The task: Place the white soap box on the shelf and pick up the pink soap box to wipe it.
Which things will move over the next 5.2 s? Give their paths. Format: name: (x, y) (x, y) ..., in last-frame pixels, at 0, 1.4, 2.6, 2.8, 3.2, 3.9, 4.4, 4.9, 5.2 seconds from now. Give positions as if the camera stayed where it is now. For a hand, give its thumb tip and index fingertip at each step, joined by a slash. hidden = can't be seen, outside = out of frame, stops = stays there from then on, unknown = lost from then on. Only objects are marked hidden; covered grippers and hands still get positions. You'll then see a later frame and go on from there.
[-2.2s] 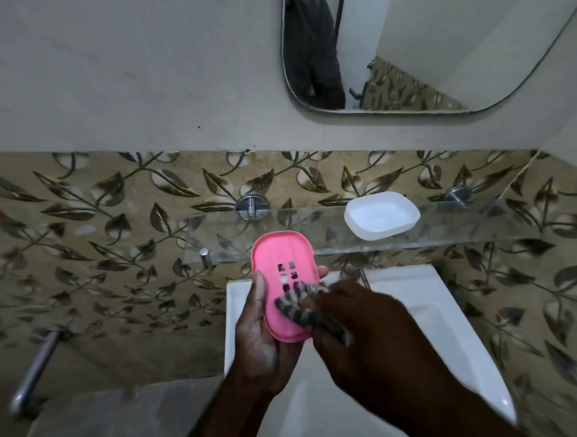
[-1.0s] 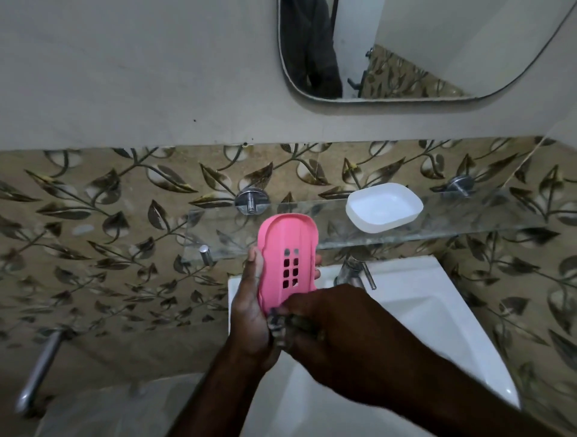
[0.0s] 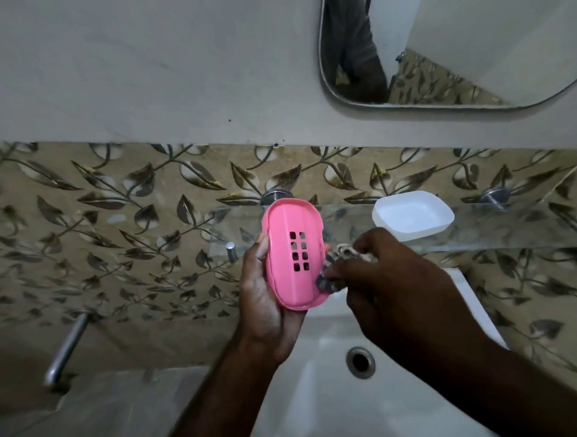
pink slotted soap box base: (296, 254) (313, 259) (310, 260) (319, 258) (332, 264) (324, 262) (352, 274) (352, 283) (351, 283)
black and white checkered cloth: (337, 268) (371, 315) (312, 288) (330, 273) (361, 316) (428, 280) (415, 302) (390, 283) (387, 283)
left hand: (266, 241)/(305, 228) (283, 239)/(300, 227) (284, 245)/(294, 223) (293, 243)/(299, 217) (308, 244)/(314, 221) (303, 245)/(305, 238) (329, 255)/(333, 244) (327, 263)/(331, 255) (327, 264)/(329, 253)
right hand: (350, 295)/(329, 283) (349, 269)/(341, 258) (329, 316)/(292, 301) (335, 307)/(320, 294) (347, 281)/(333, 271) (423, 288)/(415, 270) (405, 296)/(414, 279) (385, 267)/(390, 256) (388, 267)/(399, 257)

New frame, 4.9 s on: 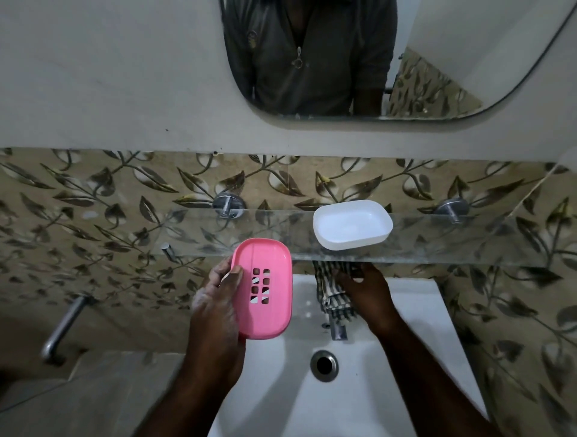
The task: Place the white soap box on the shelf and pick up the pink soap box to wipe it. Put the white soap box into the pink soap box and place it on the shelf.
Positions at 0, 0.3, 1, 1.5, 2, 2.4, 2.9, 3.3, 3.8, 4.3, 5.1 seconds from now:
pink slotted soap box base: (262, 288) (262, 288) (259, 277) (258, 269) (259, 255) (242, 245) (229, 264) (231, 266) (231, 264) (231, 256) (224, 229)
white patterned soap box lid: (352, 224) (352, 224) (347, 224) (319, 256) (293, 274) (274, 272) (256, 264) (251, 261) (249, 260) (247, 255) (250, 231)
left hand: (242, 268)/(244, 261) (240, 269)/(243, 259) (237, 264)/(240, 253) (236, 263)/(238, 250) (252, 268)/(262, 247) (229, 257)/(251, 241) (213, 256)/(228, 231) (204, 246)/(222, 229) (212, 248)/(219, 227) (208, 248)/(217, 219) (210, 223)/(226, 217)
right hand: (336, 274)/(345, 263) (339, 274)/(355, 265) (319, 251)/(329, 222) (320, 270)/(306, 253) (288, 242)/(296, 230) (273, 239)/(281, 222) (206, 266)/(249, 212) (207, 254)/(244, 205) (209, 251)/(242, 207) (213, 244)/(241, 204) (193, 276)/(236, 205)

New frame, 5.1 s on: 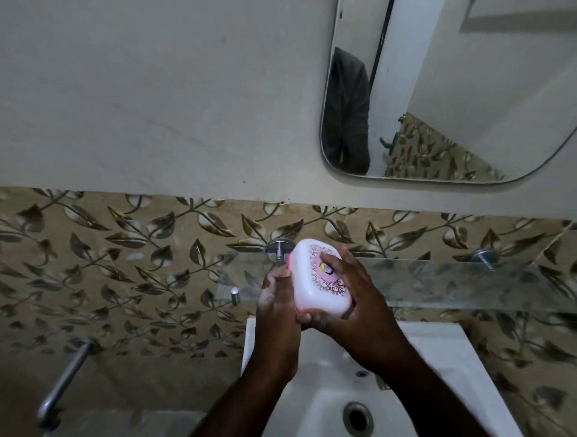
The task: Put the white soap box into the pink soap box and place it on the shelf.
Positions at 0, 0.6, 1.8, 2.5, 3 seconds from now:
pink slotted soap box base: (291, 275) (313, 294) (319, 296) stops
white patterned soap box lid: (322, 278) (328, 267) stops
black and white checkered cloth: (404, 347) (404, 347) (380, 335) (443, 379) (463, 388)
left hand: (288, 270)/(300, 264) (331, 290)/(315, 264) (374, 337)/(361, 332) (411, 346)/(434, 357) (445, 369)/(451, 374)
right hand: (296, 324)/(318, 254) (331, 297)/(329, 264) (393, 319)/(395, 332) (457, 364)/(452, 346) (483, 377)/(495, 351)

